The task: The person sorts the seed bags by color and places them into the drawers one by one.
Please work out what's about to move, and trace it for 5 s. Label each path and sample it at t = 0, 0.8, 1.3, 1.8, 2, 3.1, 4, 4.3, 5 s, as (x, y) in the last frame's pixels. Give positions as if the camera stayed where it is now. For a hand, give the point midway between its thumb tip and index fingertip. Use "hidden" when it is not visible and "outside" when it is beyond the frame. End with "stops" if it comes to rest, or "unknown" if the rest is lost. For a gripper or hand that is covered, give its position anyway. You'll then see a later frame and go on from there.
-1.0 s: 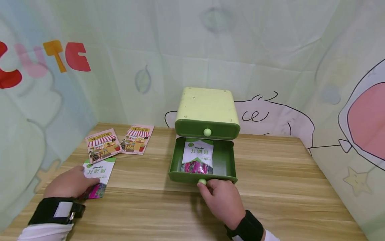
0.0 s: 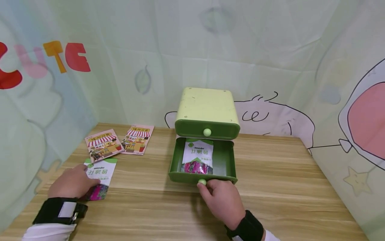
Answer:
green and white seed bag with magenta flowers: (100, 179) (100, 177) (98, 176) (104, 170) (111, 166) (141, 158) (167, 159) (172, 159) (182, 160)
left hand: (88, 174) (85, 168) (85, 164) (90, 158) (97, 153) (128, 144) (152, 144) (157, 144) (168, 145)

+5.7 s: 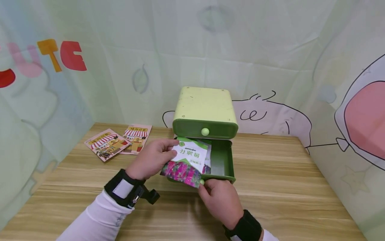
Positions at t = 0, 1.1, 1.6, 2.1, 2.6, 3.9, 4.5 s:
green and white seed bag with magenta flowers: (187, 162) (189, 163) (190, 162) (191, 160) (192, 157) stops

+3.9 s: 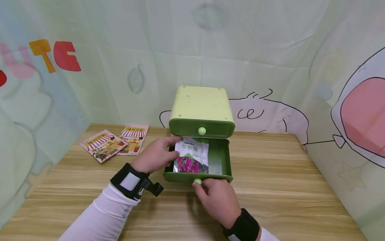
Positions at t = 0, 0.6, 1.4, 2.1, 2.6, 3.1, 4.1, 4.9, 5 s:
left hand: (174, 145) (177, 145) (176, 143) (176, 144) (177, 145) (175, 144) (161, 128) (166, 125) (167, 125)

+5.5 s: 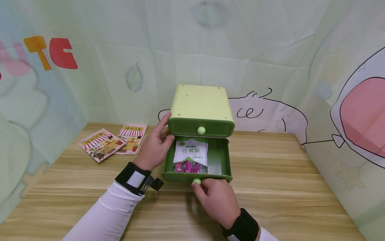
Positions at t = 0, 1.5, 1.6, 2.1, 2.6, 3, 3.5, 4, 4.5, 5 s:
green drawer with round knob: (197, 169) (197, 168) (197, 168) (197, 168) (198, 166) (198, 165) (199, 161) (198, 156) (199, 151) (199, 148)
right hand: (191, 189) (191, 188) (191, 188) (192, 188) (192, 185) (192, 185) (192, 177) (192, 171) (191, 164) (191, 160)

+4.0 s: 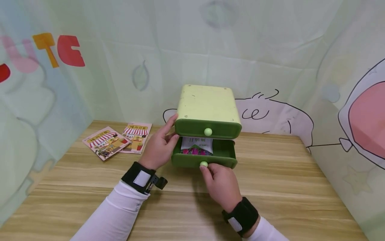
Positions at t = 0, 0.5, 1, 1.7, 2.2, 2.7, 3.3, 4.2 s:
green drawer with round knob: (205, 157) (205, 151) (205, 148) (205, 146) (205, 146) (205, 144) (205, 143) (201, 145)
right hand: (198, 172) (197, 165) (196, 160) (197, 157) (198, 156) (197, 155) (197, 153) (199, 138)

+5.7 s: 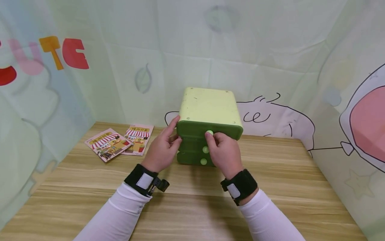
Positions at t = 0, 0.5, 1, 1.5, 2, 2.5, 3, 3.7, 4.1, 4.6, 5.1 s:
green drawer with round knob: (209, 131) (210, 131) (210, 131) (210, 131) (210, 132) (209, 134) (210, 137) (210, 140) (210, 143) (209, 146) (209, 148)
left hand: (174, 127) (174, 128) (174, 128) (174, 128) (175, 128) (171, 124) (169, 124) stops
right hand: (201, 139) (200, 139) (200, 140) (200, 141) (199, 142) (199, 145) (199, 149) (199, 154) (199, 158) (199, 162) (199, 166)

